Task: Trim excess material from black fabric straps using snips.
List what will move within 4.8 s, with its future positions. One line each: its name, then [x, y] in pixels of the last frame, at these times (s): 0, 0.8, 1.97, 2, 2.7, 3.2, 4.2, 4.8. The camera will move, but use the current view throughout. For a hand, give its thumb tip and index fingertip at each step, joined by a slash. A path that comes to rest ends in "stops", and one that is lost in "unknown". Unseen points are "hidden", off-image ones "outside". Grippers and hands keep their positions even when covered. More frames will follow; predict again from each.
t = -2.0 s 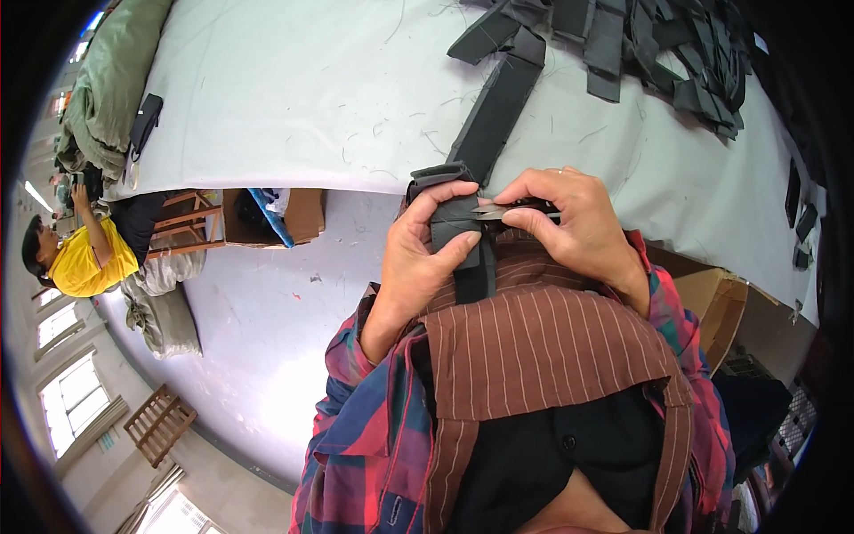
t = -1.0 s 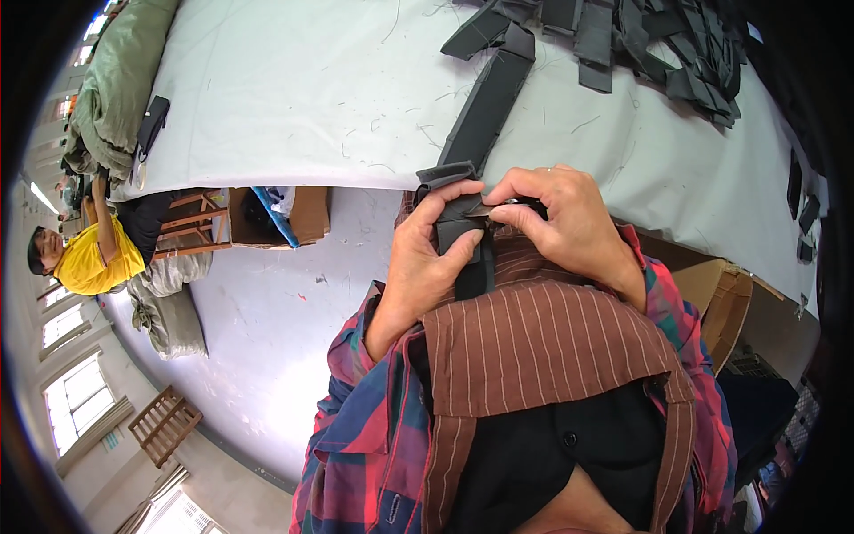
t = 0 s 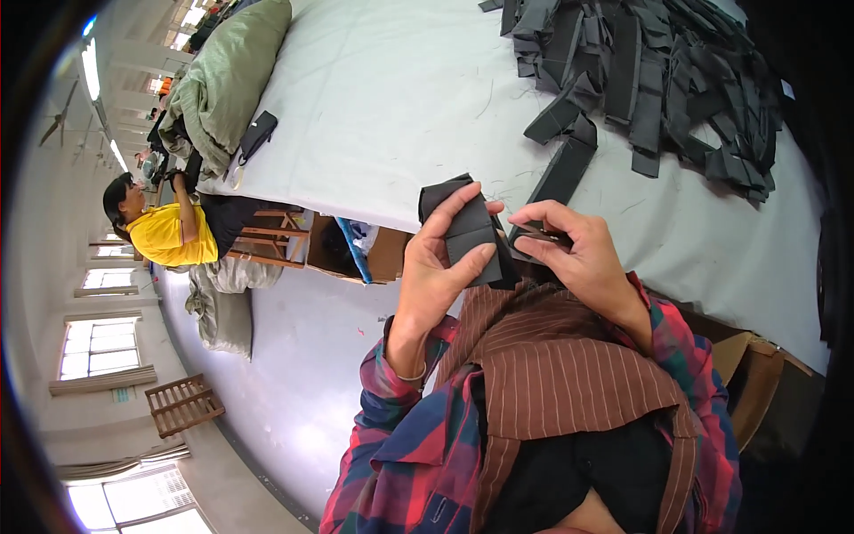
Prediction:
black fabric strap: [467, 232] [453, 248] [547, 195] [549, 195] [541, 201] [546, 213] [546, 227] [520, 186]
thread snips with green ribbon: [542, 234] [725, 479] [579, 195] [586, 186] [587, 185] [581, 163] [574, 198] [585, 169]
left hand: [491, 250]/[474, 186] [476, 268]/[435, 219] [551, 180]/[551, 172] [556, 180]/[556, 171] [528, 166]/[532, 190] [545, 165]/[551, 209] [536, 176]/[530, 219] [494, 140]/[528, 158]
right hand: [523, 236]/[521, 226] [731, 511]/outside [566, 181]/[554, 157] [568, 179]/[560, 157] [560, 182]/[558, 170] [555, 169]/[555, 171] [579, 207]/[578, 187] [588, 185]/[587, 159]

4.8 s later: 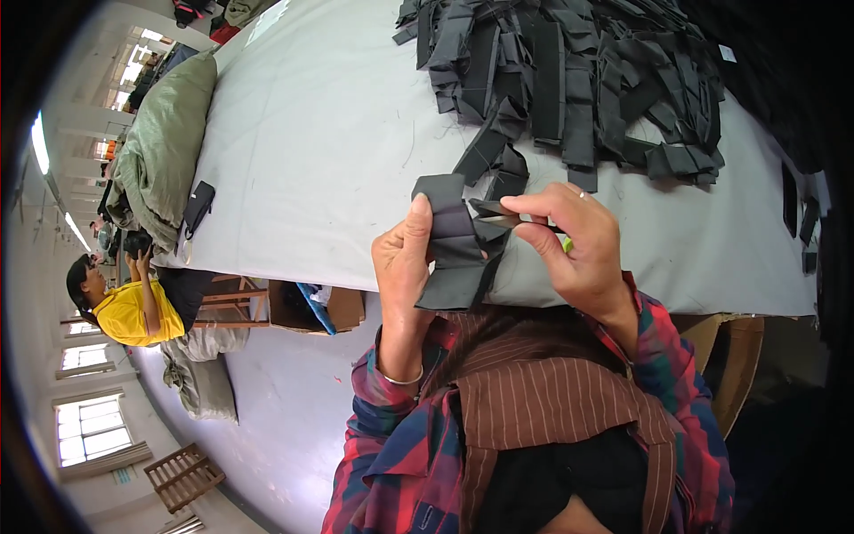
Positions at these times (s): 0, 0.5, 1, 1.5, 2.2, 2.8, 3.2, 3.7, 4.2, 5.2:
black fabric strap: [451, 240] [457, 233] [473, 234] [463, 242] [464, 247] [468, 251] [449, 208] [445, 210] [453, 210] [454, 208]
thread snips with green ribbon: [514, 215] [529, 209] [511, 224] [535, 202] [508, 216] [550, 200] [533, 222] [524, 235] [524, 237] [518, 235]
left hand: [416, 201]/[456, 207] [420, 204]/[463, 209] [454, 218]/[462, 201] [441, 210]/[456, 228] [442, 216]/[452, 242] [455, 229]/[447, 216] [456, 247]/[436, 247] [453, 239]/[432, 248] [461, 237]/[436, 245] [460, 233]/[431, 238]
right hand: [519, 229]/[515, 205] [500, 230]/[503, 197] [498, 223]/[484, 209] [519, 217]/[519, 189] [519, 224]/[510, 198] [536, 208]/[534, 188] [520, 231]/[511, 211] [521, 240]/[511, 231] stops

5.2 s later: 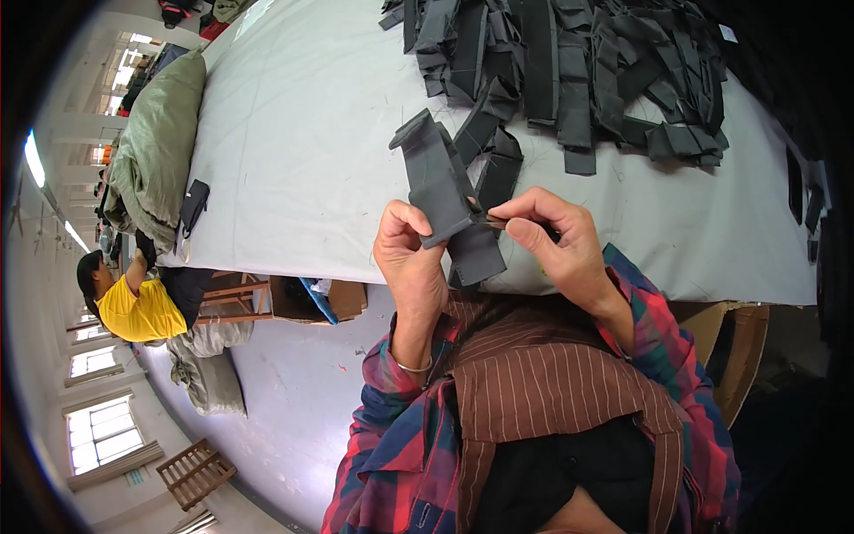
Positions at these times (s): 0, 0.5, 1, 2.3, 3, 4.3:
black fabric strap: [443, 195] [450, 195] [444, 199] [453, 203] [464, 202] [481, 197]
thread snips with green ribbon: [510, 222] [515, 217] [515, 220] [492, 239] [507, 253] [508, 211]
left hand: [451, 220]/[420, 228] [458, 220]/[428, 228] [454, 221]/[429, 231] [459, 238]/[441, 233] [461, 225]/[462, 213] [485, 231]/[483, 213]
right hand: [507, 225]/[497, 217] [502, 223]/[498, 212] [509, 233]/[507, 211] [493, 248]/[498, 231] [506, 248]/[498, 238] [501, 219]/[508, 205]

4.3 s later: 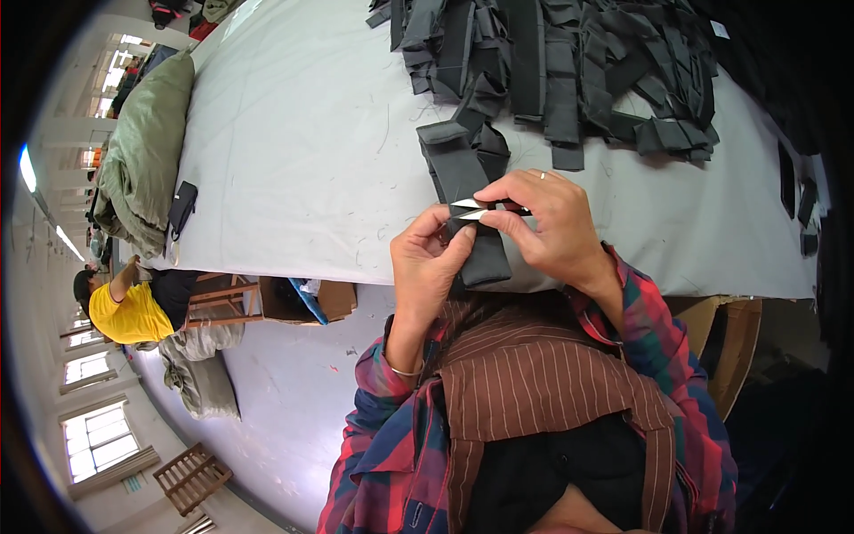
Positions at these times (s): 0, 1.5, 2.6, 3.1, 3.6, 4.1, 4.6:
black fabric strap: [467, 194] [499, 209] [483, 227] [489, 233] [489, 232] [489, 231] [502, 229]
thread snips with green ribbon: [494, 208] [539, 128] [546, 217] [531, 233] [528, 234] [536, 232] [539, 237]
left hand: [471, 228]/[469, 210] [454, 224]/[478, 186] [482, 204]/[466, 184] [488, 209]/[477, 189] [486, 210]/[477, 188] [494, 219]/[484, 191] [507, 211]/[493, 188]
right hand: [487, 216]/[494, 201] [492, 149]/[485, 141] [534, 229]/[530, 203] [531, 236]/[537, 227] [534, 237]/[536, 232] [539, 239]/[540, 228] [530, 238]/[539, 233]

